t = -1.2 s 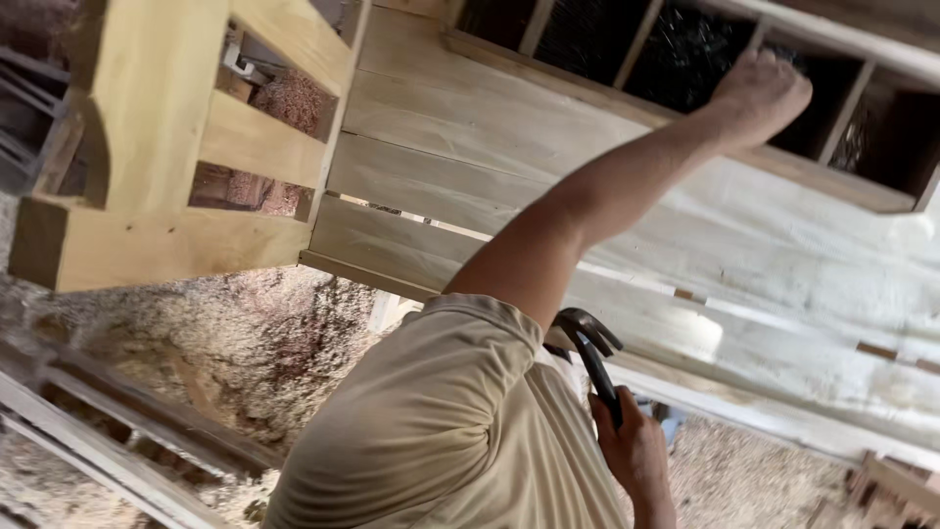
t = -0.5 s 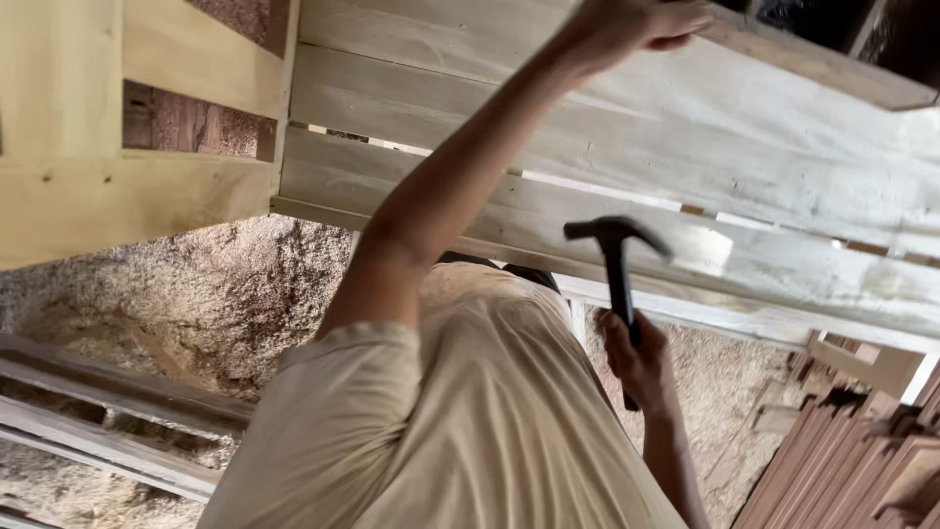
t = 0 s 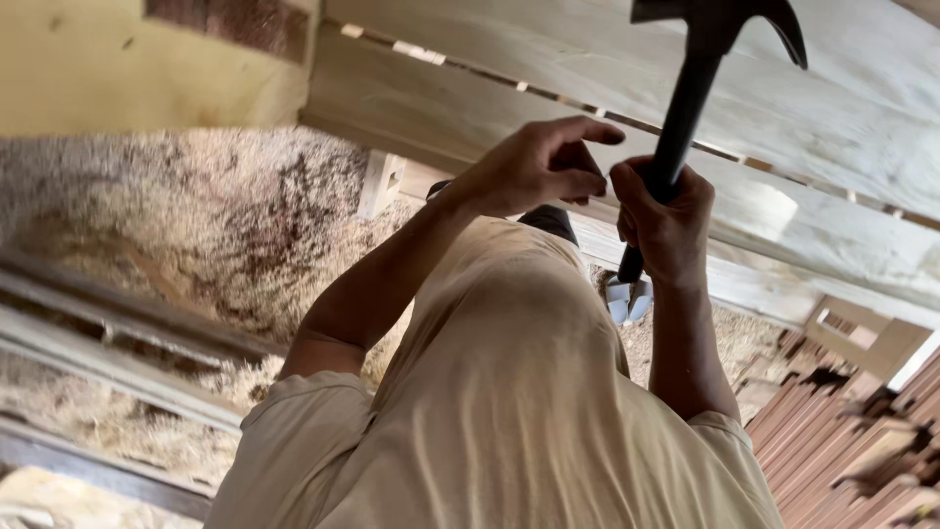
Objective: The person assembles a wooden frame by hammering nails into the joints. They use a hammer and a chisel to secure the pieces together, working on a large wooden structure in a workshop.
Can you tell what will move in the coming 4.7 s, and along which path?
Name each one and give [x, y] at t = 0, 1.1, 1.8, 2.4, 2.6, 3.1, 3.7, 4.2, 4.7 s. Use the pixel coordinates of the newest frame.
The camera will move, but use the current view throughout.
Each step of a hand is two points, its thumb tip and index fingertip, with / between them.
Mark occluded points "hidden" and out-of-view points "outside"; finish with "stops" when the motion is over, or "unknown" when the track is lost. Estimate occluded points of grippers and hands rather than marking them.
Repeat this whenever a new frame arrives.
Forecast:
black claw hammer: [687, 103] [473, 44] [375, 26] [411, 49] [367, 11] [368, 47] [445, 50] [442, 68] [380, 93]
small metal nail: hidden hidden hidden hidden hidden hidden [358, 210] [294, 99] [302, 95]
left hand: [598, 184]/[617, 137] [302, 37]/[301, 32] [303, 34]/[294, 31] [377, 240]/[379, 231] [373, 220]/[378, 214] [358, 191]/[368, 184] [330, 173]/[335, 168] [300, 93]/[291, 86] [298, 91]/[292, 85]
right hand: [621, 172]/[618, 175] [487, 106]/[493, 114] [408, 88]/[414, 69] [395, 77]/[398, 64] [387, 66]/[408, 50] [389, 74]/[410, 46] [476, 100]/[495, 85] [473, 112]/[494, 100] [418, 137]/[428, 117]

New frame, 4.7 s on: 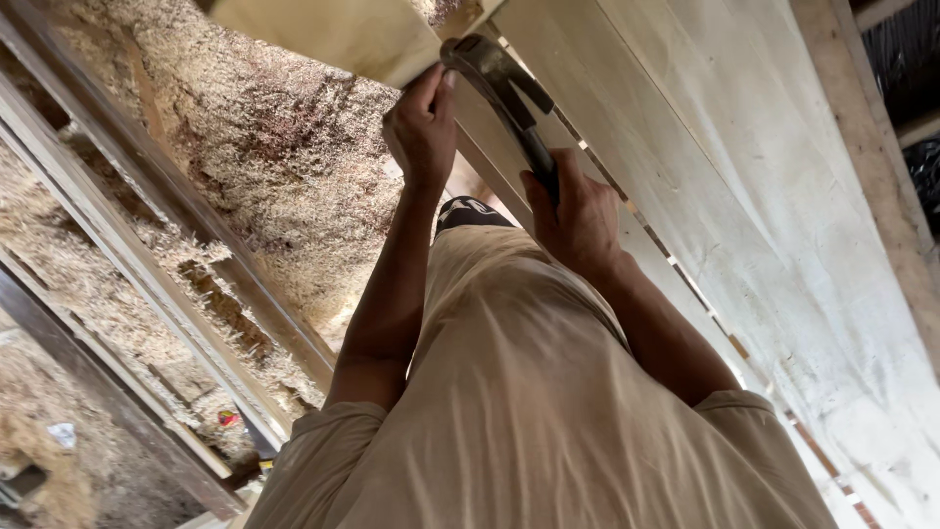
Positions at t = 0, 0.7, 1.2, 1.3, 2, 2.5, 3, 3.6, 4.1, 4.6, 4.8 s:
black claw hammer: [520, 121] [534, 104] [578, 108] [673, 177] [545, 94] [646, 200] [661, 256] [686, 278] [772, 337] [824, 349] [824, 348]
left hand: [448, 65]/[445, 55] [446, 105]/[432, 86] [485, 142]/[464, 108] [487, 143]/[468, 108] [424, 111]/[431, 119] [463, 171]/[425, 152] [643, 234]/[705, 195] [664, 267]/[732, 253] [753, 349]/[811, 321] [777, 338]/[813, 298] [662, 269]/[671, 221]
right hand: [525, 176]/[543, 165] [537, 174]/[560, 161] [536, 169]/[566, 149] [539, 168]/[559, 151] [533, 139]/[558, 133] [628, 256]/[656, 264] [696, 323]/[731, 340] [696, 330]/[746, 339] [748, 436]/[792, 449] [742, 416]/[760, 419] [730, 398]/[751, 398]

